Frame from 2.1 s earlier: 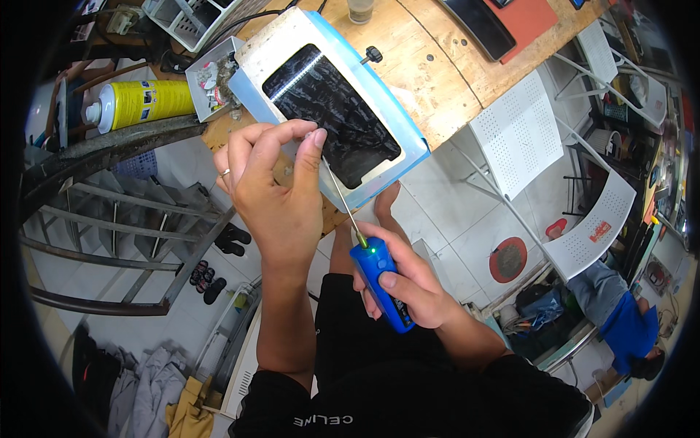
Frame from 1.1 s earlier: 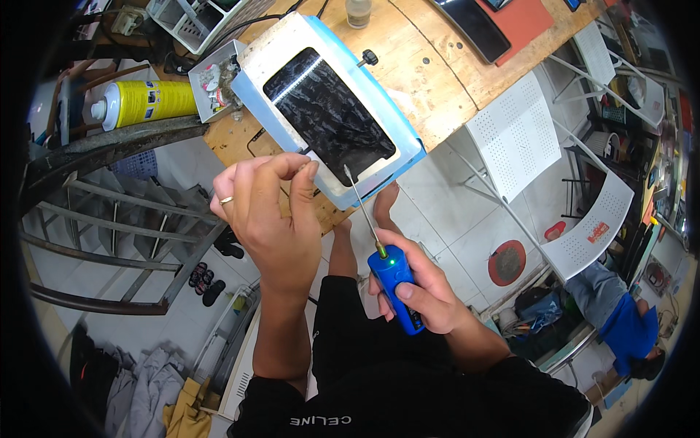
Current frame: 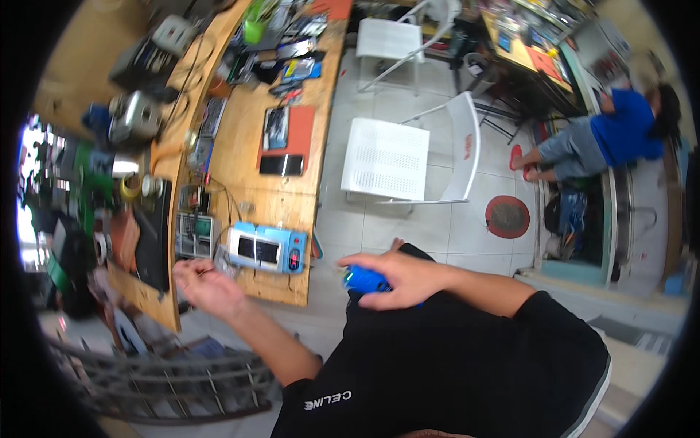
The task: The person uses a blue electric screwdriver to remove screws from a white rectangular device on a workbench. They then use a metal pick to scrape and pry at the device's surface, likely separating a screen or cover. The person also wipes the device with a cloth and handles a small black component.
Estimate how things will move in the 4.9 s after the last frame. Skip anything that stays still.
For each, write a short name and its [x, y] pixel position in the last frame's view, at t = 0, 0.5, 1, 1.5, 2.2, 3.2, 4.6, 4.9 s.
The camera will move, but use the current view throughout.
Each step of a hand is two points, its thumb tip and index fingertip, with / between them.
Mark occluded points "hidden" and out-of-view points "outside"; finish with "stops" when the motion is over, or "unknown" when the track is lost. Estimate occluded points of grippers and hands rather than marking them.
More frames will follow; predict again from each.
blue electric rotary tool with metal rod: [363, 280] [470, 153] [451, 157] [473, 53] outside stops
white folding chair with red sticker: [410, 160] [413, 157] [383, 163] stops
small white wiping cloth: hidden hidden hidden hidden hidden hidden [447, 211] [394, 246]
left hand: [192, 253]/[195, 249] [408, 172]/[411, 178] [400, 110]/[403, 114] [368, 86]/[367, 87] [336, 95]/[338, 101] [337, 80]/[344, 87] [467, 242]/[462, 241] [424, 324]/[413, 332]
right hand: [370, 295]/[348, 261] [463, 160]/[470, 154] [450, 167]/[435, 163] [467, 56]/[465, 54] outside [268, 4]/[264, 5] [450, 211]/[445, 213] [402, 244]/[391, 245]

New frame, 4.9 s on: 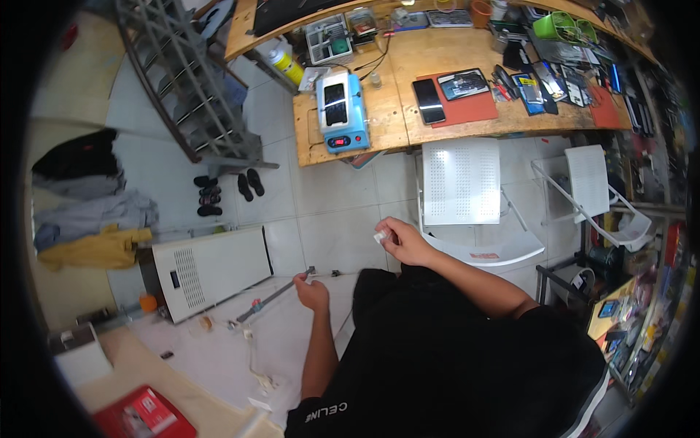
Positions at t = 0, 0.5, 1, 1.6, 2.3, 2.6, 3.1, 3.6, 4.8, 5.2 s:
small white wiping cloth: [380, 237] [459, 166] hidden hidden hidden hidden hidden hidden [330, 100] [329, 102]
left hand: [310, 283]/[301, 274] [285, 201]/[287, 202] [249, 219]/[250, 222] [255, 177]/[256, 180] [270, 172]/[270, 174] [274, 171]/[275, 173] [275, 172]/[276, 174] [282, 178]/[283, 179] [282, 161]/[287, 162] [282, 161]/[285, 162]
right hand: [384, 244]/[379, 233] [458, 162]/[460, 164] [514, 42]/[516, 41] [513, 42]/[512, 42] [514, 44]/[513, 41] [514, 43]/[512, 42] [513, 37]/[513, 36] [479, 51]/[480, 52] [334, 113]/[334, 106] [333, 115]/[334, 110]

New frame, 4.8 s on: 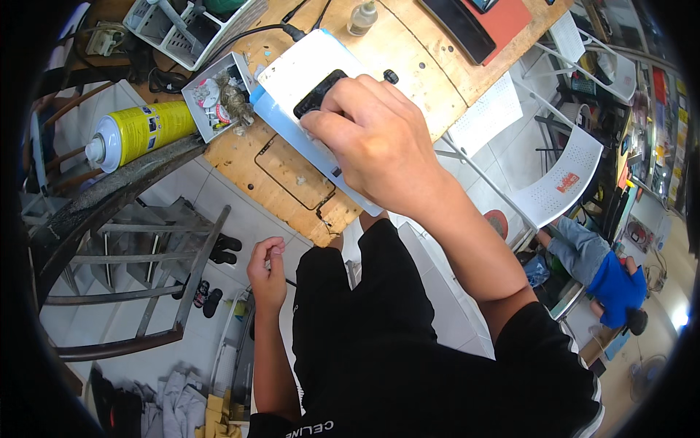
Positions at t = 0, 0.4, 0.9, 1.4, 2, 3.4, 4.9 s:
small white wiping cloth: [307, 128] [310, 134] [343, 152] [336, 87] [325, 101] [323, 137] [368, 86]
left hand: [275, 249]/[280, 243] [272, 248]/[276, 243] [276, 248]/[279, 244] [267, 247]/[271, 242] [269, 238]/[271, 232] [267, 238]/[267, 232] [275, 241]/[275, 235]
right hand: [342, 149]/[331, 134] [347, 155]/[342, 145] [364, 161]/[350, 145] [339, 118]/[343, 104] [325, 112]/[331, 102] [327, 140]/[335, 127] [359, 87]/[374, 81]

